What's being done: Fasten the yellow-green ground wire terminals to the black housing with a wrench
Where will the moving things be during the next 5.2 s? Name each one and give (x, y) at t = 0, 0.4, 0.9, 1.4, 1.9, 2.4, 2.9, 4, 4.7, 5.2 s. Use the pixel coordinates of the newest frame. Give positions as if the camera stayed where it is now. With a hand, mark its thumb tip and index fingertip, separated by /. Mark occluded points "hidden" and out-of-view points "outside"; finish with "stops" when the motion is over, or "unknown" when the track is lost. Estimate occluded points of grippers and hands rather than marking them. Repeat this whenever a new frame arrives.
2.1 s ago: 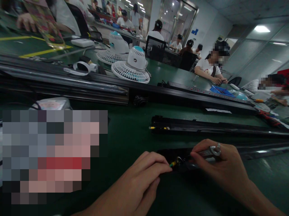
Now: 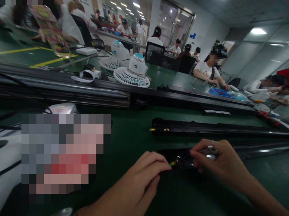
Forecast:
silver combination wrench: (198, 154) (197, 154) (195, 153) (197, 153) (196, 153) (195, 152) (194, 150) (194, 151) (194, 150) (192, 149)
right hand: (191, 154)/(192, 159) (192, 156)/(191, 157) (191, 154)/(190, 157) (191, 152)/(193, 159) (191, 152)/(192, 158) (191, 150)/(192, 156) (190, 147)/(187, 150) (188, 148)/(191, 153) (188, 147)/(190, 153) (187, 145)/(188, 151)

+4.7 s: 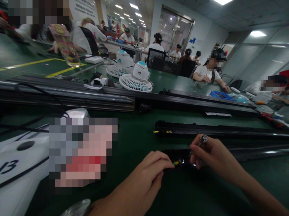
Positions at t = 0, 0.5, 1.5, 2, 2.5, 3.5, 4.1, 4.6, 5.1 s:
right hand: (190, 147)/(192, 152) (189, 145)/(190, 150) (192, 147)/(193, 153) (190, 147)/(190, 153) (192, 148)/(188, 152) (189, 145)/(189, 150) (190, 145)/(188, 150) (188, 147)/(185, 153) (194, 146)/(197, 158)

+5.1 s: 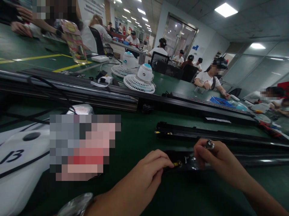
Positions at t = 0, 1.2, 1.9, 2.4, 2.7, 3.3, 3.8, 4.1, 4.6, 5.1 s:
silver combination wrench: (200, 152) (195, 157) (198, 155) (199, 154) (198, 156) (199, 157) (199, 156) (199, 155) (201, 157) (199, 154)
right hand: (195, 148)/(197, 161) (186, 156)/(189, 167) (193, 157)/(190, 159) (196, 152)/(193, 157) (193, 154)/(192, 160) (194, 154)/(192, 161) (195, 152)/(195, 161) (195, 152)/(195, 161) (196, 156)/(196, 162) (202, 151)/(200, 153)

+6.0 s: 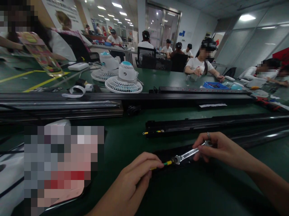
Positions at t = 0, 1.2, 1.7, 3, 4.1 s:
silver combination wrench: (192, 152) (192, 156) (191, 156) (173, 144) (188, 142)
left hand: (150, 171)/(167, 170) (149, 169)/(167, 168) (149, 171)/(166, 169) (148, 178)/(166, 174) (150, 172)/(167, 170)
right hand: (197, 148)/(194, 150) (198, 155)/(193, 155) (197, 153)/(191, 156) (177, 143)/(172, 153) (187, 138)/(186, 135)

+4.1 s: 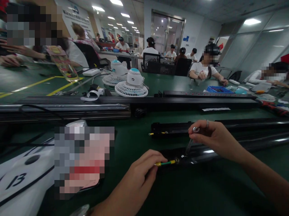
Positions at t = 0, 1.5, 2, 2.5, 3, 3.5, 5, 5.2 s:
silver combination wrench: (191, 142) (180, 150) (177, 151) (177, 151) (176, 152) (176, 157) (187, 157) (187, 156)
left hand: (156, 167)/(171, 166) (157, 172)/(170, 169) (158, 172)/(171, 171) stops
right hand: (190, 138)/(189, 136) (178, 142)/(175, 140) (174, 144)/(172, 143) (174, 145)/(171, 146) (173, 147)/(170, 147) (175, 157)/(170, 157) (195, 156)/(180, 151) (195, 155)/(181, 151)

